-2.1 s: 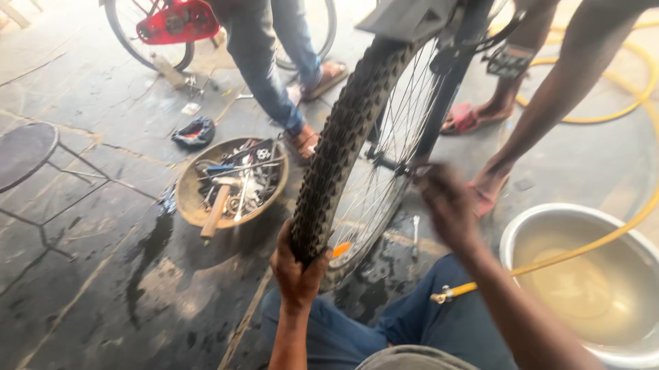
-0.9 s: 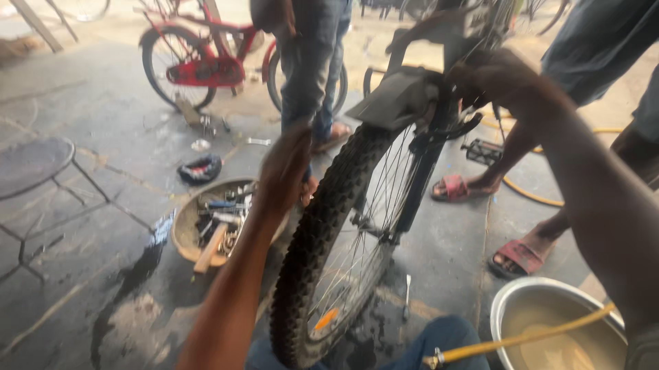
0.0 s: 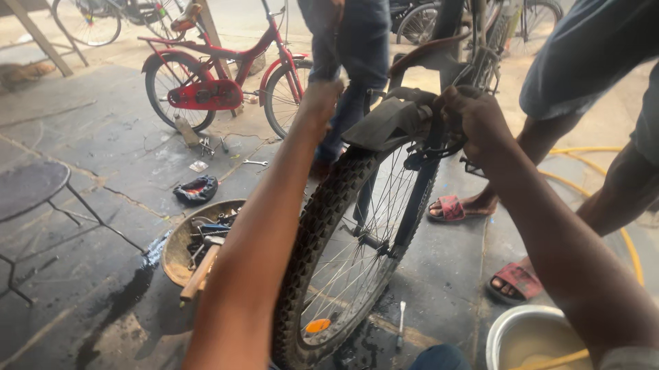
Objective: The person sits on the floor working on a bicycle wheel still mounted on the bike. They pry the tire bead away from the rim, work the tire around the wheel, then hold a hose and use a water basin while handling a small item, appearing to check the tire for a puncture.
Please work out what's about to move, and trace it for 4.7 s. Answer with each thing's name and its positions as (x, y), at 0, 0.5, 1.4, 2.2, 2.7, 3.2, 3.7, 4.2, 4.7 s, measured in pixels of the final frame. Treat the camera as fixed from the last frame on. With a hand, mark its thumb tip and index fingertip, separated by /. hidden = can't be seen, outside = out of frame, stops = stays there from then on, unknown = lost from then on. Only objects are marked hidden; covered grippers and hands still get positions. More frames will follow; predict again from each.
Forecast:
black bicycle with knobby tire: (391, 180) (410, 168) (431, 171) (436, 181) (436, 184) (432, 180) (437, 181) (436, 182) (430, 179)
left hand: (345, 80)/(342, 93) (394, 102)/(399, 87) (450, 86)/(440, 49) (447, 108)/(439, 76) (445, 110)/(445, 93) (444, 110)/(447, 106) (451, 111)/(454, 110) (450, 113)/(457, 107) (450, 98)/(457, 97)
right hand: (450, 89)/(441, 101) (460, 101)/(453, 107) (436, 74)/(435, 77) (433, 94)/(435, 92) (427, 94)/(429, 92) (432, 75)/(421, 76) (455, 16)/(435, 35) (443, 23)/(431, 44) (449, 28)/(432, 46)

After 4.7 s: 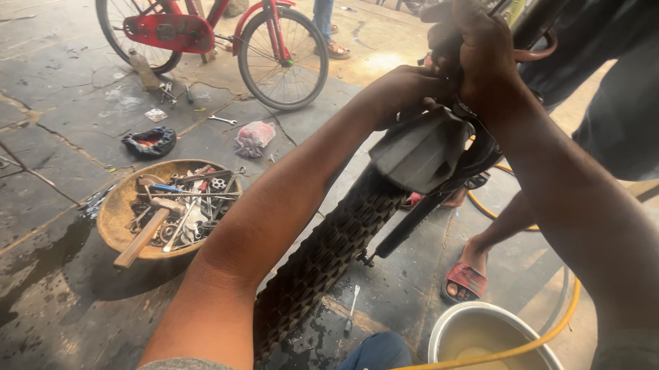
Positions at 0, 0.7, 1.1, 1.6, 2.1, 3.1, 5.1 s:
black bicycle with knobby tire: (407, 175) (422, 185) (418, 187) (411, 182) (413, 170) (411, 172) (395, 179)
left hand: (446, 85)/(452, 85) (454, 107)/(441, 112) (448, 109)/(436, 109) (446, 106)/(432, 106) (446, 102)/(432, 103) (431, 93)/(424, 102) (282, 172)/(285, 162)
right hand: outside/(438, 18) (506, 132)/(512, 78) (557, 137)/(538, 126) (545, 188)/(561, 147) (533, 105)/(514, 91) (504, 66)/(495, 56) (516, 206)/(517, 199)

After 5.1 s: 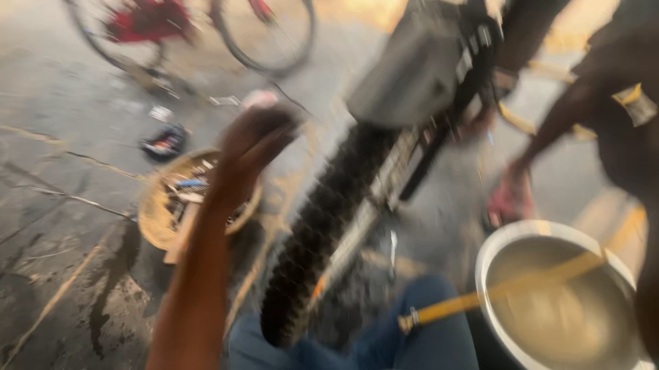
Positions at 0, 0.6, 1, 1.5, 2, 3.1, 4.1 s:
black bicycle with knobby tire: (386, 134) (386, 134) (386, 134) (384, 127) (326, 213) stops
yellow air hose: (520, 286) (520, 286) (520, 286) (520, 286) (520, 286) outside outside
small folded yellow paper: (636, 105) (636, 105) (636, 105) outside outside (275, 344) (289, 369)
left hand: (281, 143)/(283, 132) (302, 258)/(305, 248) (307, 266)/(303, 250) (307, 284)/(284, 260) outside/(340, 358) (272, 346)/(272, 336) (276, 369)/(278, 348)
right hand: (557, 115)/(557, 106) outside/(651, 93) outside (618, 48)/outside outside/(356, 369) outside (531, 368)/outside

